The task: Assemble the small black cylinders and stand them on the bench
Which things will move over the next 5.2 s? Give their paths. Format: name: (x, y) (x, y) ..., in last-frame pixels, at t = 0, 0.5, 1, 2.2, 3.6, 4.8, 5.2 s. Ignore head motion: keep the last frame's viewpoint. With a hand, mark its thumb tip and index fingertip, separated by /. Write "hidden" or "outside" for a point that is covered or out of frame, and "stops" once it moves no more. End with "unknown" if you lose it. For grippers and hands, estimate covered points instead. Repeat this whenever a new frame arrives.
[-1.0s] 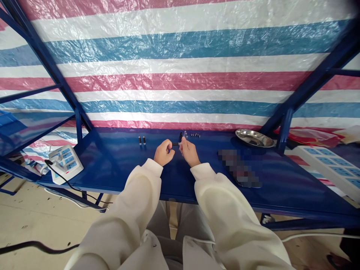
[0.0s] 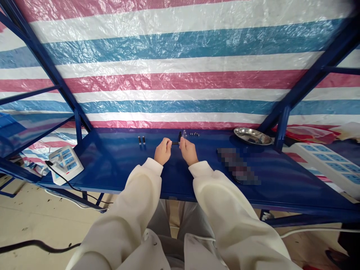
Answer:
small clear tube: hidden hidden (173, 144) (174, 145) (186, 143) (186, 143) hidden
left hand: (170, 142)/(172, 145) (167, 138)/(167, 149) (164, 136)/(164, 147) (173, 141)/(170, 142) (180, 143)/(179, 143) (163, 140)/(160, 132) (152, 141)/(149, 133)
right hand: (182, 138)/(181, 147) (179, 139)/(179, 148) (174, 141)/(175, 147) (172, 146)/(172, 146) (185, 145)/(185, 146) (186, 147)/(187, 148) (184, 147)/(184, 150)

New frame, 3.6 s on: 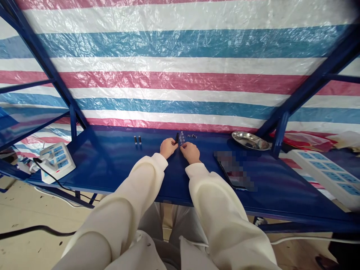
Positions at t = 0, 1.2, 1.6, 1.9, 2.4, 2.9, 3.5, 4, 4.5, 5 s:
small black cylinder: (140, 140) (140, 140) (140, 139) (139, 139) (161, 145) (167, 143) (167, 144) (161, 143) (167, 148) (175, 146)
small clear tube: (141, 143) (141, 143) (148, 144) (153, 144) (164, 145) (167, 145) (171, 144) (166, 146) (182, 147) (182, 147)
left hand: (177, 145)/(176, 144) (159, 141)/(156, 132) (148, 141)/(145, 133) (148, 141)/(146, 136) (159, 139)/(155, 141) (169, 143)/(169, 141) (167, 139)/(165, 144) (163, 137)/(160, 142) (172, 148)/(171, 147) (177, 147)/(177, 148)
right hand: (181, 147)/(182, 147) (182, 149)/(183, 150) (180, 148)/(180, 152) (180, 149)/(179, 152) (172, 145)/(172, 149) (174, 142)/(173, 150) (172, 142)/(172, 150) (168, 149)/(168, 149) (182, 150)/(182, 149) (182, 149)/(183, 149)

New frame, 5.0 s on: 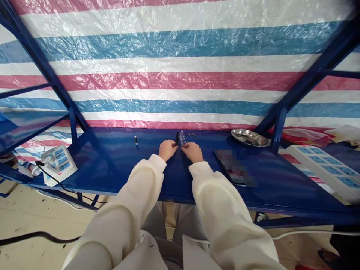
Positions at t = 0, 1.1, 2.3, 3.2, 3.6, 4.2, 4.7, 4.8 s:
small black cylinder: (136, 140) (136, 140) (163, 142) (160, 142) (169, 148) (175, 150) stops
small clear tube: (137, 144) hidden (167, 147) (165, 147) (184, 150) stops
left hand: (177, 147)/(177, 147) (147, 138)/(130, 135) (165, 142)/(167, 140) (163, 137)/(161, 142) (175, 150)/(174, 148) (179, 151)/(176, 151) (175, 151)/(174, 146) (176, 150)/(176, 145)
right hand: (182, 148)/(183, 149) (177, 147)/(181, 155) (167, 144)/(166, 149) (167, 151)/(167, 152) (184, 154)/(183, 154) stops

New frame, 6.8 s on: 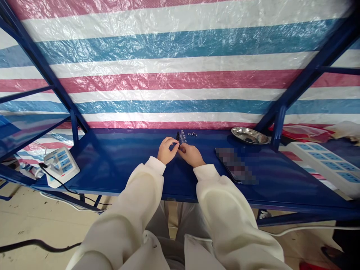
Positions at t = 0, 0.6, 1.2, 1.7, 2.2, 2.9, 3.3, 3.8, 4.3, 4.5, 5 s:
small black cylinder: (178, 144) (170, 140) (142, 139) (138, 140) stops
small clear tube: (179, 147) hidden hidden hidden hidden (138, 144) stops
left hand: (178, 144)/(179, 144) (175, 140)/(172, 139) (145, 142)/(145, 142) (140, 144)/(140, 144) (140, 144)/(139, 144) (158, 142)/(158, 133) (177, 151)/(180, 140) (172, 146)/(172, 145) (172, 143)/(171, 143) stops
right hand: (178, 150)/(179, 151) (175, 143)/(174, 143) (178, 141)/(176, 138) (183, 140)/(180, 137) (189, 148)/(188, 146) (184, 150)/(185, 148) (183, 149)/(185, 148) (184, 149)/(185, 149) (182, 149)/(181, 149) stops

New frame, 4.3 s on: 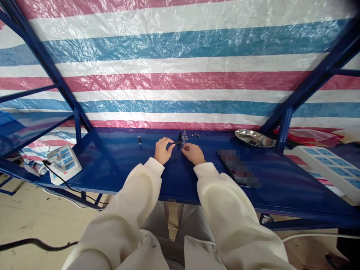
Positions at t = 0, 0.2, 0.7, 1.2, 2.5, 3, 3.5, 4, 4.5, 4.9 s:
small black cylinder: (176, 143) (176, 143) (177, 143) (178, 146) (146, 138) (144, 140) stops
small clear tube: (183, 147) (182, 147) (182, 146) (180, 147) (146, 142) stops
left hand: (174, 144)/(173, 143) (174, 144)/(174, 144) (173, 143)/(173, 143) (178, 148)/(181, 144) (145, 135)/(145, 135) (143, 137)/(143, 137) (145, 135)/(144, 134) (178, 147)/(180, 137) (176, 146)/(178, 145) (174, 146)/(175, 147)
right hand: (183, 150)/(183, 150) (182, 150)/(182, 150) (182, 150)/(182, 150) (180, 151)/(180, 151) (176, 151)/(174, 149) (176, 151)/(174, 150) (180, 148)/(180, 149) (186, 147)/(187, 148) stops

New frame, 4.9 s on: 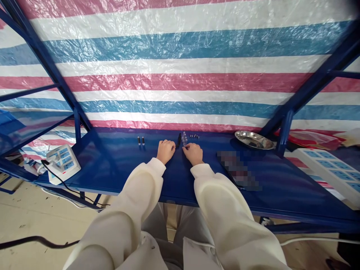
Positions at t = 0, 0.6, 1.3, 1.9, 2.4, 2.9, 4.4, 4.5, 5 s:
small black cylinder: (176, 144) (174, 143) (175, 144) (175, 144) (172, 143) (173, 144) (146, 140) stops
small clear tube: (184, 146) (180, 147) (178, 148) (177, 148) hidden hidden hidden hidden (148, 147)
left hand: (174, 147)/(175, 148) (172, 144)/(174, 144) (174, 144)/(176, 144) (175, 146)/(178, 140) (173, 142)/(172, 146) (175, 144)/(175, 145) (143, 135)/(145, 137) stops
right hand: (184, 148)/(185, 148) (180, 149)/(180, 150) (180, 151)/(180, 152) (178, 150)/(181, 151) (178, 152)/(180, 152) (177, 152)/(179, 153) (176, 151)/(174, 150) stops

